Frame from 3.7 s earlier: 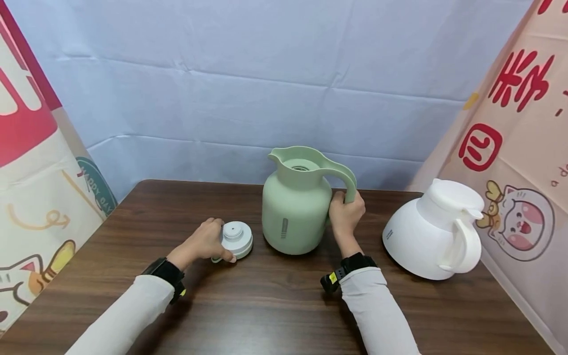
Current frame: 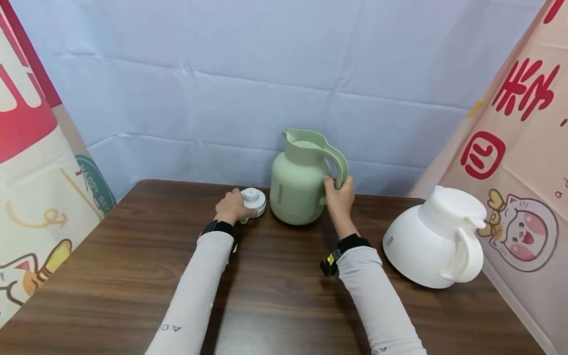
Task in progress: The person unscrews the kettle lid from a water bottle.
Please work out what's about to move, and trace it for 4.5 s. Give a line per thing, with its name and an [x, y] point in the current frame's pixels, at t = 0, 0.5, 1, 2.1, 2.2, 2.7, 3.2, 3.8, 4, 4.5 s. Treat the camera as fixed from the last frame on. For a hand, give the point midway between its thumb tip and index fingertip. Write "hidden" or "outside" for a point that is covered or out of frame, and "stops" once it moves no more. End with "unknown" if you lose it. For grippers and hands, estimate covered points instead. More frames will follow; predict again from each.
left hand: [255, 204] [256, 197] [265, 198] [293, 223] [296, 226] [310, 230] [322, 234] [333, 247] [336, 249] [347, 255]
right hand: [338, 179] [337, 178] [335, 192] [350, 229] [354, 230] [378, 227] [397, 220] [436, 214] [450, 217] [471, 227]

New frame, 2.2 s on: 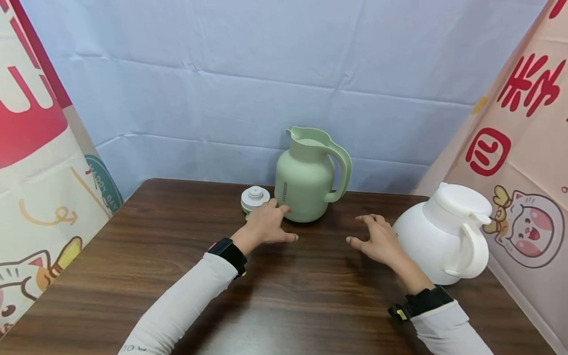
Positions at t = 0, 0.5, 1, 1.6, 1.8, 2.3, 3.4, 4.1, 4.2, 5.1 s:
white thermos kettle: [435, 240] [435, 240] [435, 240] [435, 240] [435, 240] [435, 240] [432, 239] [416, 239] [411, 239] [378, 240]
white kettle lid with lever: [465, 200] [465, 200] [465, 200] [465, 200] [465, 200] [465, 200] [463, 199] [442, 200] [437, 199] [396, 199]
left hand: [301, 223] [315, 227] [327, 231] [338, 244] [341, 247] [352, 252] [355, 262] [338, 257] [336, 255] [307, 254]
right hand: [359, 227] [383, 224] [402, 217] [441, 211] [455, 213] [476, 223] [471, 240] [457, 240] [453, 241] [417, 239]

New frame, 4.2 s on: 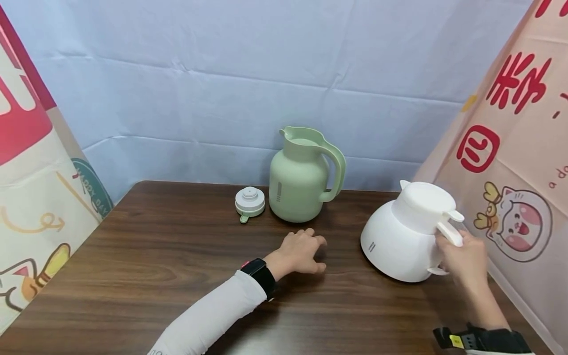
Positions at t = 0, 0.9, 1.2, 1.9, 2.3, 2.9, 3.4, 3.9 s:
white thermos kettle: [406, 237] [374, 239] [363, 241] [345, 244] [331, 246] [315, 247] [301, 248] [295, 249]
white kettle lid with lever: [430, 197] [390, 198] [379, 200] [358, 202] [342, 202] [325, 203] [308, 203] [302, 204]
left hand: [332, 255] [303, 255] [300, 256] [283, 259] [272, 262] [257, 264] [241, 263] [241, 263]
right hand: [446, 237] [411, 237] [400, 238] [381, 239] [367, 240] [352, 241] [337, 240] [330, 238]

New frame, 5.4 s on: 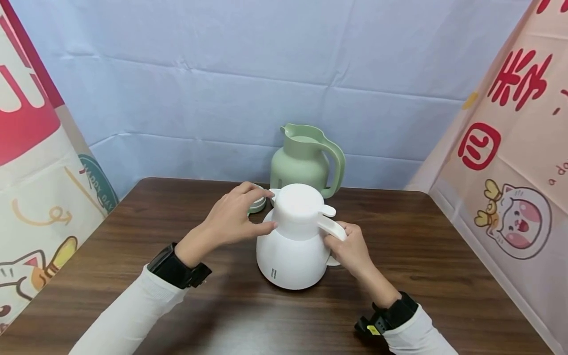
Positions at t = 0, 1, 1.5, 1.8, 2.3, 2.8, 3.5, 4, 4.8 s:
left hand: [280, 211] [320, 208] [323, 206] [326, 207] [327, 205] [330, 204] [331, 201] [331, 199] [325, 198]

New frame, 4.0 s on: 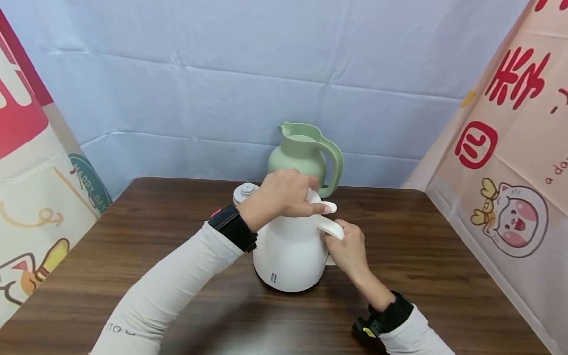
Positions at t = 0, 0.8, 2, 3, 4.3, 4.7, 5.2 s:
left hand: [330, 199] [323, 198] [315, 189] [303, 187] [306, 180] [302, 179] [296, 181]

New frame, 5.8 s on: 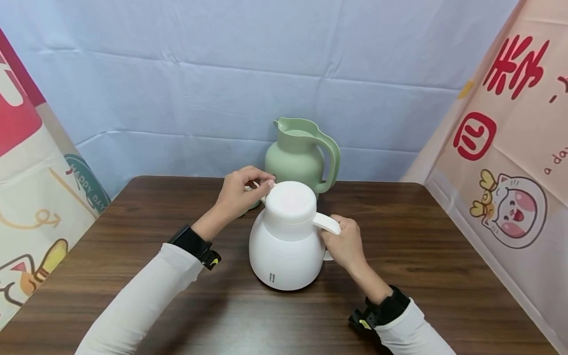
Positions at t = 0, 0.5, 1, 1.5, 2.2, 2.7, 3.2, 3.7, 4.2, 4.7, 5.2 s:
left hand: [278, 182] [270, 195] [265, 202] [277, 215] [293, 223] [313, 223] [317, 220] [314, 224] [315, 224] [311, 211] [312, 207]

